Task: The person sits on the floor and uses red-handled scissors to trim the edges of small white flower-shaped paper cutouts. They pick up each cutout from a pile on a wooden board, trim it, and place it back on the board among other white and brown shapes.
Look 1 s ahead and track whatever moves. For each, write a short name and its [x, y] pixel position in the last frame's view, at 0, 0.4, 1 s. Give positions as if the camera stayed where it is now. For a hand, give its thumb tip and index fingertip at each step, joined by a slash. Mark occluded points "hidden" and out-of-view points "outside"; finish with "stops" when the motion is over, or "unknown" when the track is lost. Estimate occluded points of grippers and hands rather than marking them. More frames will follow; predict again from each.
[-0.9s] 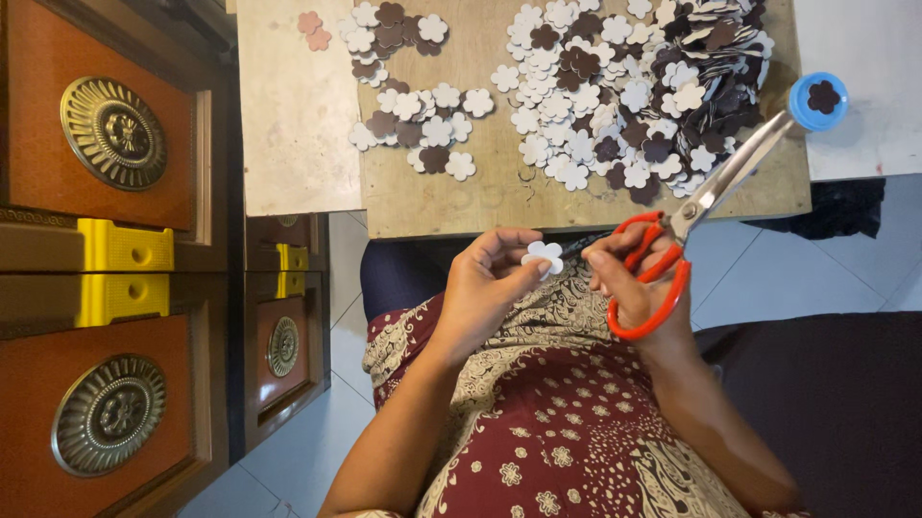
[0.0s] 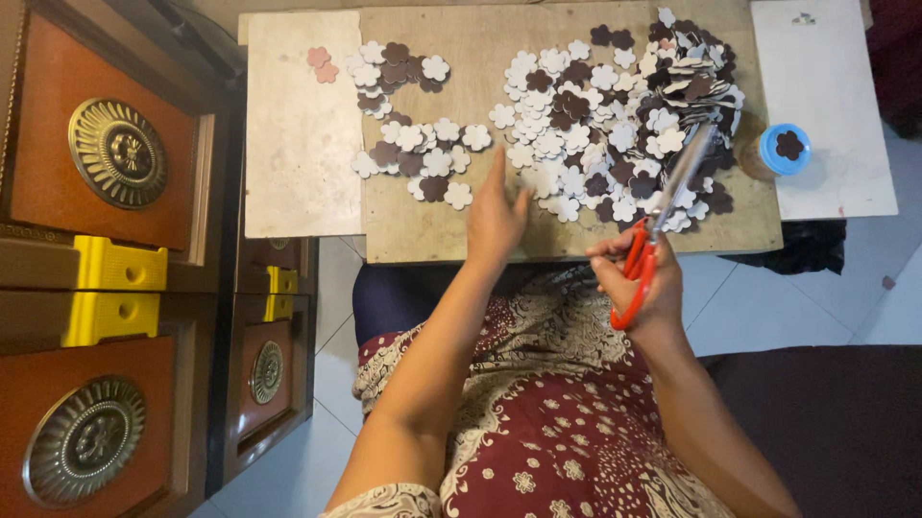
red-handled scissors: [653, 230] [539, 216] [529, 217]
left hand: [534, 190]/[499, 145] [524, 188]/[529, 176] [534, 206]/[535, 194]
right hand: [595, 255]/[618, 239] [530, 228]/[550, 218] [527, 266]/[534, 221]

